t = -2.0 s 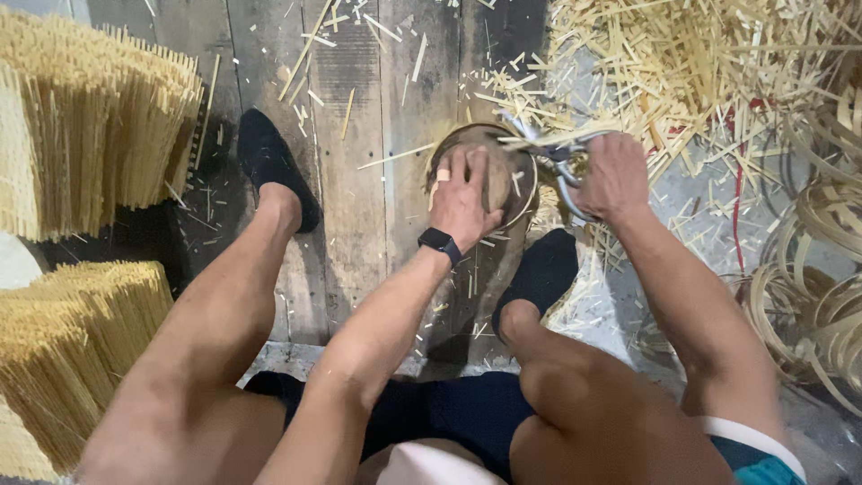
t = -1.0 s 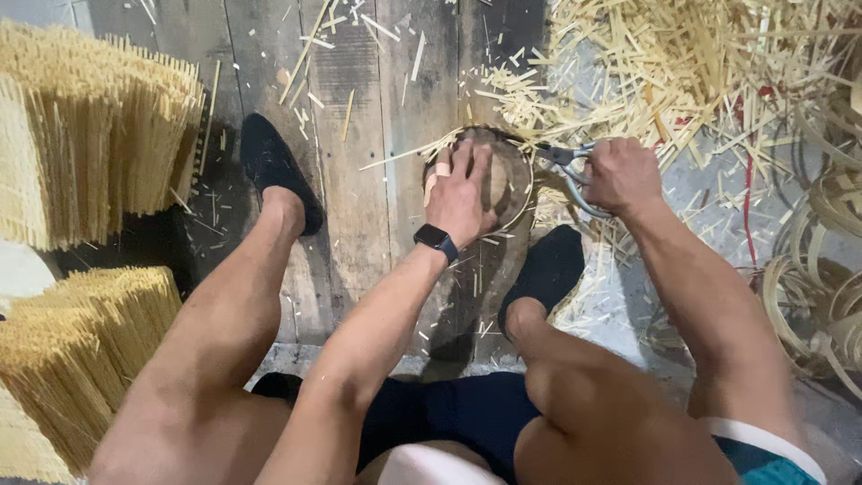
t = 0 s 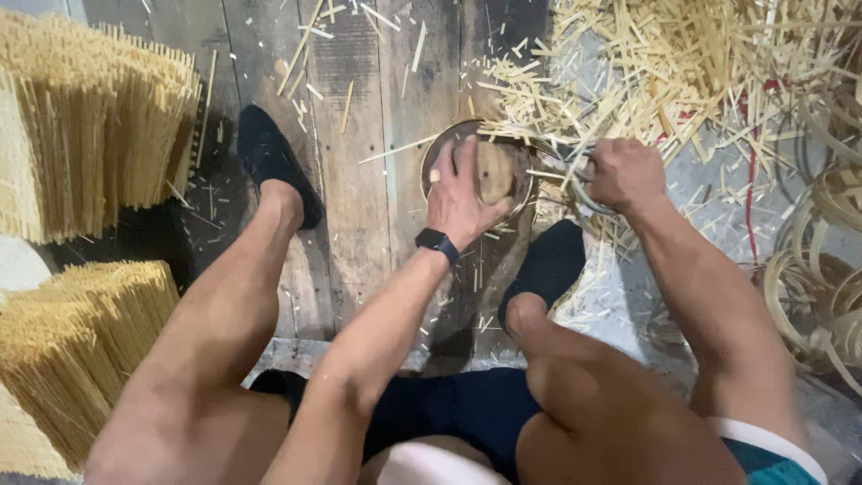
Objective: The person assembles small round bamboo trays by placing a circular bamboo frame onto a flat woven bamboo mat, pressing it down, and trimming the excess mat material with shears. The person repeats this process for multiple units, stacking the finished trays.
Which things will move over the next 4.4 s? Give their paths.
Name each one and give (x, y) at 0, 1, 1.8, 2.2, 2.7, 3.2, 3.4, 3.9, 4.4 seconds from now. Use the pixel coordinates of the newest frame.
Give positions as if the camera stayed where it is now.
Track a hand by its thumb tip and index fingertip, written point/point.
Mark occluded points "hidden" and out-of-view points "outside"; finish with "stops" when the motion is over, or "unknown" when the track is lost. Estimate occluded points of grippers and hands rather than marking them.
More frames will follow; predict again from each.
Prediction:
large metal shears: (571, 159) (579, 157) (700, 124) (697, 140) stops
round wooden mold with knob: (480, 174) (478, 179) (481, 185) (490, 202) (490, 200) (487, 183) (487, 180) (509, 186) (550, 207)
small round bamboo tray: (480, 175) (478, 180) (480, 186) (489, 200) (490, 200) (487, 186) (487, 181) (502, 176) (461, 205)
left hand: (505, 205)/(468, 138) (474, 226)/(512, 165) (489, 171)/(462, 140) (472, 159)/(464, 152) (444, 199)/(440, 207) (447, 215)/(453, 215) (460, 224)/(462, 224) (491, 201)/(480, 170) (409, 208)/(405, 212)
right hand: (590, 159)/(605, 162) (600, 166)/(613, 158) (674, 164)/(734, 146) (533, 180)/(540, 179) (538, 206)/(540, 207) (533, 207)/(534, 209) (525, 208)/(527, 215) (511, 200)/(523, 192) (589, 215)/(567, 188)

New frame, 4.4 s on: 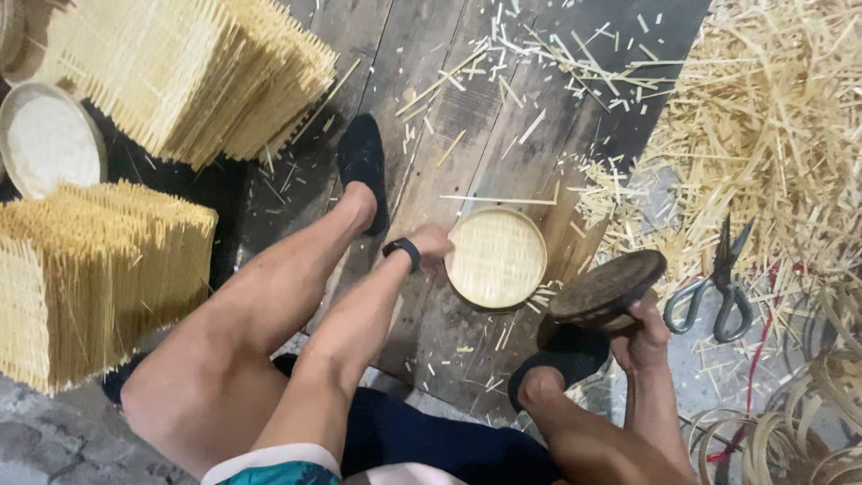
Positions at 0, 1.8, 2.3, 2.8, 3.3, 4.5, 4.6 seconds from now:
round wooden mold with knob: (607, 287) (519, 262) hidden hidden hidden hidden hidden
woven bamboo mat: hidden (510, 172) (530, 231) (545, 228) (536, 241) stops
thin bamboo ring: hidden hidden hidden hidden outside outside (820, 383)
left hand: (450, 243)/(441, 245) (461, 252)/(510, 211) (476, 221)/(463, 207) (471, 217)/(462, 206) (422, 182)/(401, 170) (670, 257)/(699, 259) (644, 252)/(664, 266)
right hand: (636, 305)/(618, 276) (608, 253)/(577, 250) (554, 247)/(563, 244) (591, 248)/(608, 244) (861, 323)/outside outside outside/(860, 362)

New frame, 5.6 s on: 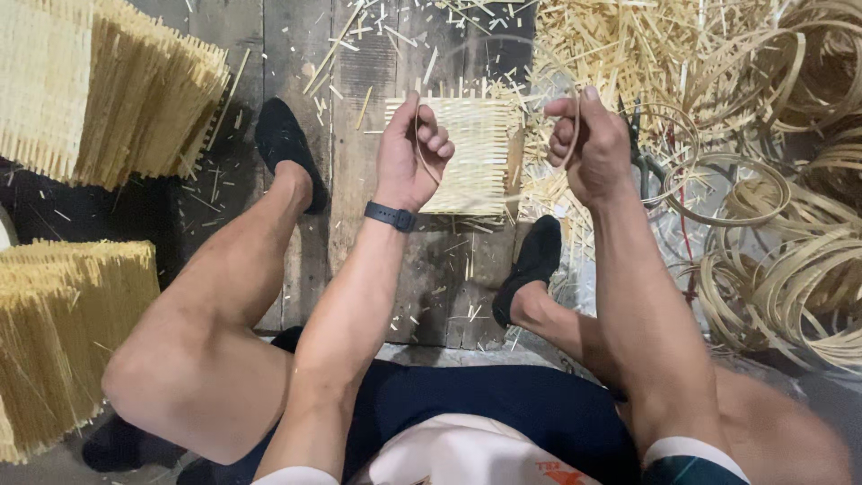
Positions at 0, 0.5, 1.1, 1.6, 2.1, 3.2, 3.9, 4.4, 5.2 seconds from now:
woven bamboo mat: (453, 154) (453, 154) (453, 154) (453, 154) (453, 154) (471, 163) (465, 164) (461, 164) (476, 161)
thin bamboo ring: (496, 119) (457, 163) (459, 166) (460, 168) (459, 167) (468, 169) (465, 170) (462, 169) (473, 170)
left hand: (409, 96)/(421, 119) (404, 152)/(400, 148) (410, 166)/(403, 161) (413, 167)/(405, 164) (411, 169)/(403, 164) (458, 121)/(459, 116) (456, 118)/(454, 123) (426, 131)/(412, 124) (454, 135)/(448, 133)
right hand: (582, 92)/(555, 113) (508, 156)/(511, 143) (505, 157)/(510, 150) (507, 161)/(512, 155) (503, 163)/(512, 161) (457, 225)/(455, 232) (480, 115)/(487, 128) (440, 106)/(450, 119) (444, 201)/(436, 164)

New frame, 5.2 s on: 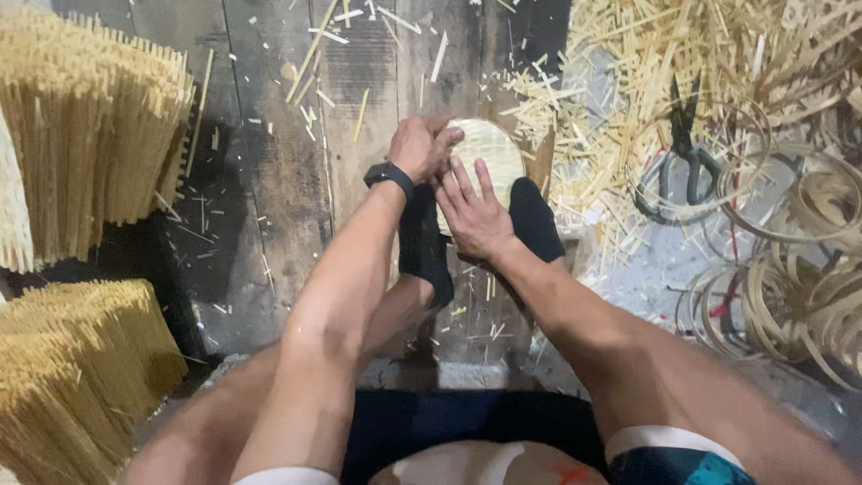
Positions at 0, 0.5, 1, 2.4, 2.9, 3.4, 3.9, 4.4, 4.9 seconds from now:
large metal shears: (681, 148) (681, 148) (681, 148) (681, 148) (644, 152) (634, 256) (696, 79) (568, 197) (569, 176)
round wooden mold with knob: hidden hidden (477, 206) (502, 182) (496, 175) stops
woven bamboo mat: (482, 168) (489, 150) (476, 213) (502, 186) (497, 181) stops
thin bamboo ring: (480, 175) (489, 153) hidden hidden hidden hidden hidden hidden hidden
left hand: (455, 135)/(448, 129) (459, 179)/(473, 157) (462, 238)/(456, 210) (483, 194)/(467, 164) (505, 211)/(489, 154) (515, 205)/(483, 152) stops
right hand: (449, 213)/(437, 174) (649, 195)/(656, 165) (662, 230)/(653, 216) (505, 182)/(527, 147) (618, 194)/(656, 179) (638, 264)/(644, 258) (702, 98)/(720, 96) (554, 213)/(584, 199) (566, 201)/(595, 188)

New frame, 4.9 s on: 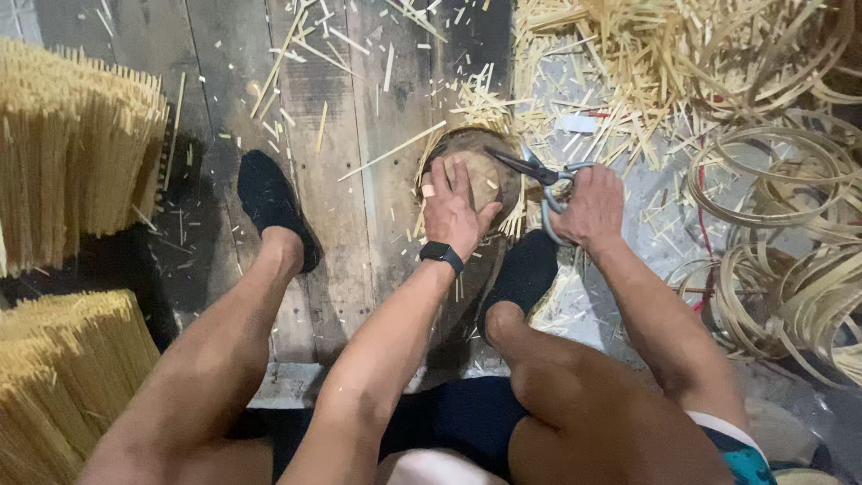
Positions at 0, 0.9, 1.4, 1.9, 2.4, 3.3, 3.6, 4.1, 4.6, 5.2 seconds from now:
large metal shears: (547, 176) (533, 162) (524, 160) (519, 163) (524, 167) (516, 161) (515, 161) (512, 159) (612, 144) (616, 143)
round wooden mold with knob: (470, 178) (464, 187) (463, 187) (459, 191) (454, 187) (451, 188) (452, 188) (455, 192) (458, 196) (472, 200)
woven bamboo mat: (471, 182) (466, 191) (463, 190) (459, 193) (454, 189) (451, 189) (452, 189) (455, 193) (459, 195) (474, 198)
left hand: (496, 207)/(455, 155) (469, 225)/(471, 163) (480, 218)/(449, 156) (465, 230)/(466, 160) (472, 221)/(448, 156) (473, 228)/(454, 157) (478, 225)/(468, 159) (471, 234)/(473, 164) (435, 166)/(419, 157) (448, 164)/(439, 150)
right hand: (551, 202)/(581, 187) (547, 185)/(576, 162) (535, 181)/(567, 165) (544, 170)/(559, 160) (543, 172)/(565, 166) (541, 174)/(558, 163) (531, 184)/(567, 170) (526, 183)/(559, 160) (606, 188)/(636, 159) (513, 169)/(522, 176)

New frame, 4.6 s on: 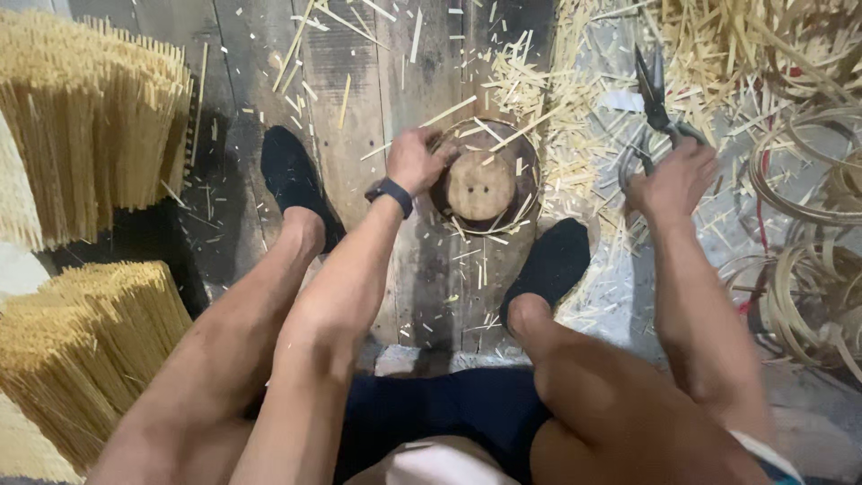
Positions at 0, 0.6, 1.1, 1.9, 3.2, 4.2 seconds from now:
round wooden mold with knob: (482, 179) (497, 183) (498, 181) (499, 181) (532, 181) (544, 182)
woven bamboo mat: (483, 178) (499, 181) (500, 180) (501, 180) (517, 159) hidden
thin bamboo ring: (483, 178) (499, 181) (500, 180) (501, 180) (517, 159) hidden
left hand: (458, 147)/(442, 137) (472, 145)/(463, 130) (479, 125)/(483, 118) (476, 157)/(461, 131) (491, 195)/(479, 174) (451, 130)/(458, 134)
right hand: (647, 170)/(684, 138) (543, 150)/(552, 157) (544, 183)/(546, 180) (547, 178)/(553, 180) (519, 190)/(548, 158) (583, 188)/(557, 161)

